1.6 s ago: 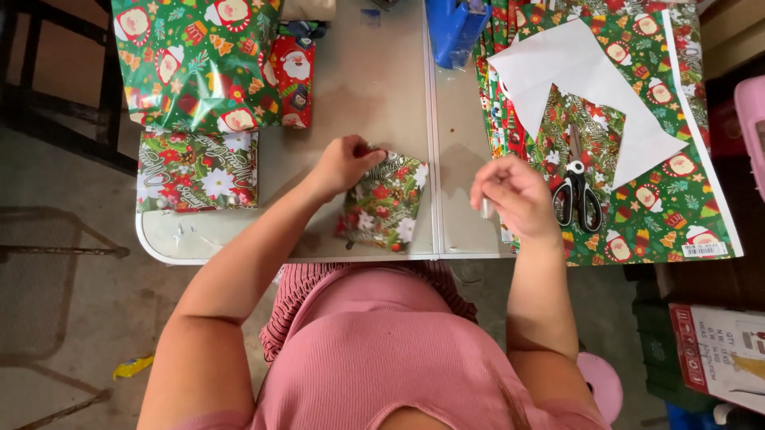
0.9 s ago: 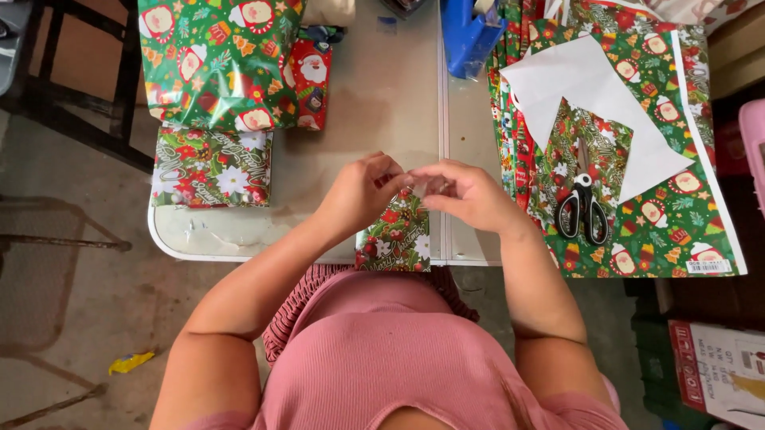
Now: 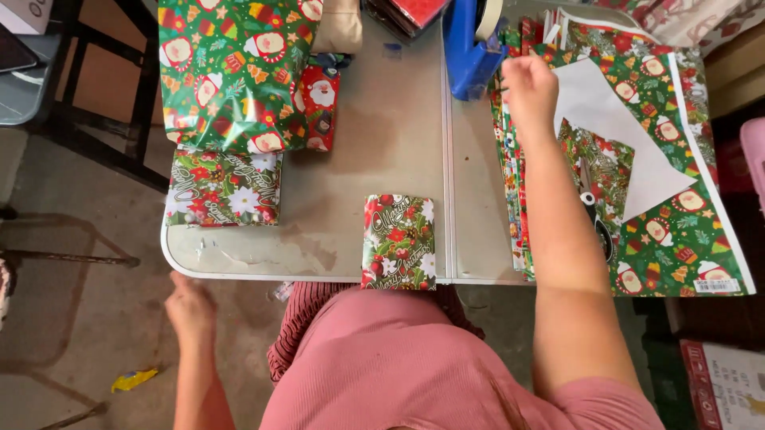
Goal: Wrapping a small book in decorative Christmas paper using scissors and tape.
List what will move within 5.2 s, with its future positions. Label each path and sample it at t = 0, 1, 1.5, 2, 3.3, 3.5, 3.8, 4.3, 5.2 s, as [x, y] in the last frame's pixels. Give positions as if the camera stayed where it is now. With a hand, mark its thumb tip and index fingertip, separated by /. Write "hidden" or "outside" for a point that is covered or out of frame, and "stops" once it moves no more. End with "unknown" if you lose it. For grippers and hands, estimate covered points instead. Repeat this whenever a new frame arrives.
strip of clear tape: hidden [497, 59] [481, 83] [425, 110] [400, 191] [397, 193] [401, 192] [404, 199] [404, 191]
left hand: [173, 271]/[204, 298] [222, 266]/[222, 272] [226, 277]/[229, 278] [249, 272]/[239, 279] [385, 191]/[387, 190] [388, 199]/[383, 185] [386, 194]/[384, 174] [398, 195]/[389, 174] [389, 196]/[390, 172]
right hand: [506, 64]/[504, 71] [512, 73]/[509, 84] [474, 102]/[471, 111] [429, 116]/[424, 121] [417, 192]/[425, 199] [416, 196]/[422, 203] [422, 192]/[418, 194] [423, 194]/[414, 179] [419, 194]/[417, 182]

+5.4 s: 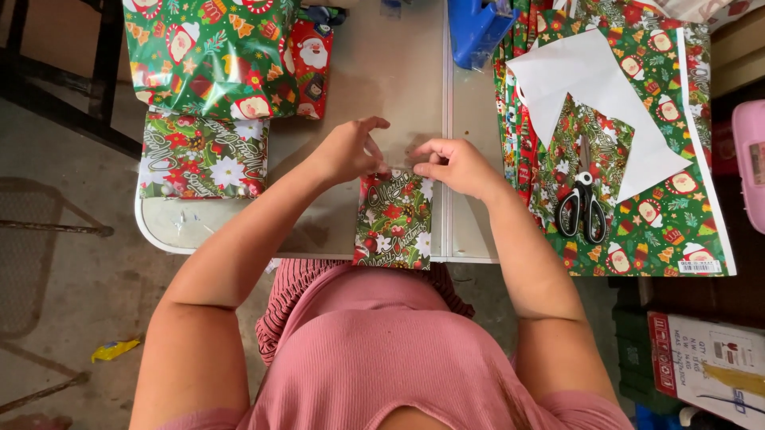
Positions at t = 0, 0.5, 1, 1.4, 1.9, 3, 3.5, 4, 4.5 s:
small book wrapped in floral Christmas paper: [393, 219] [393, 219] [393, 219] [393, 219] [393, 219] [394, 223] [390, 225] [390, 224] [394, 202]
left hand: [385, 172]/[388, 132] [383, 170]/[389, 131] [385, 172]/[392, 134] [383, 174]/[386, 135] [366, 172]/[379, 146] [402, 176]/[410, 148] [397, 180]/[408, 150] [389, 182]/[404, 142] [382, 190]/[377, 165]
right hand: [416, 171]/[413, 158] [412, 172]/[411, 169] [412, 173]/[410, 170] [411, 174]/[412, 172] [412, 174]/[411, 171] [415, 180]/[414, 174] [397, 182]/[394, 165] [421, 189]/[407, 154] [423, 197]/[431, 166]

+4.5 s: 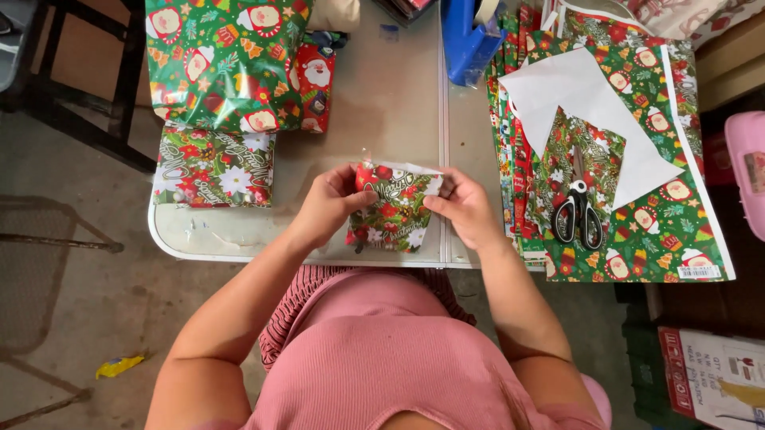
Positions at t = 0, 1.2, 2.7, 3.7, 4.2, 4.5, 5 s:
small book wrapped in floral Christmas paper: [392, 208] [403, 180] [396, 176] stops
left hand: [381, 197]/[377, 175] [393, 207]/[387, 207] [370, 213]/[371, 204] [371, 208]/[369, 203] [369, 211]/[362, 207] [370, 212]/[359, 202] [368, 217]/[375, 212]
right hand: [420, 204]/[428, 175] [415, 206]/[413, 204] [413, 219]/[417, 220] [412, 214]/[423, 217] stops

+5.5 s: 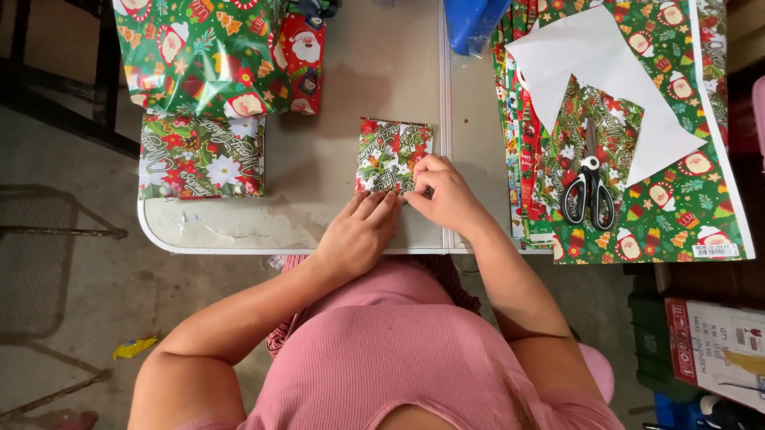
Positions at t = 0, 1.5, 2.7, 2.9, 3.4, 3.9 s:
left hand: [394, 226]/[400, 202] [415, 241]/[412, 198] [362, 203]/[365, 187] [378, 225]/[378, 194] [400, 265]/[380, 194] [385, 211]/[362, 161]
right hand: [409, 195]/[421, 198] [436, 190]/[447, 199] [428, 203]/[431, 197] [429, 196]/[423, 185] [421, 207]/[412, 193] [442, 198]/[448, 202]

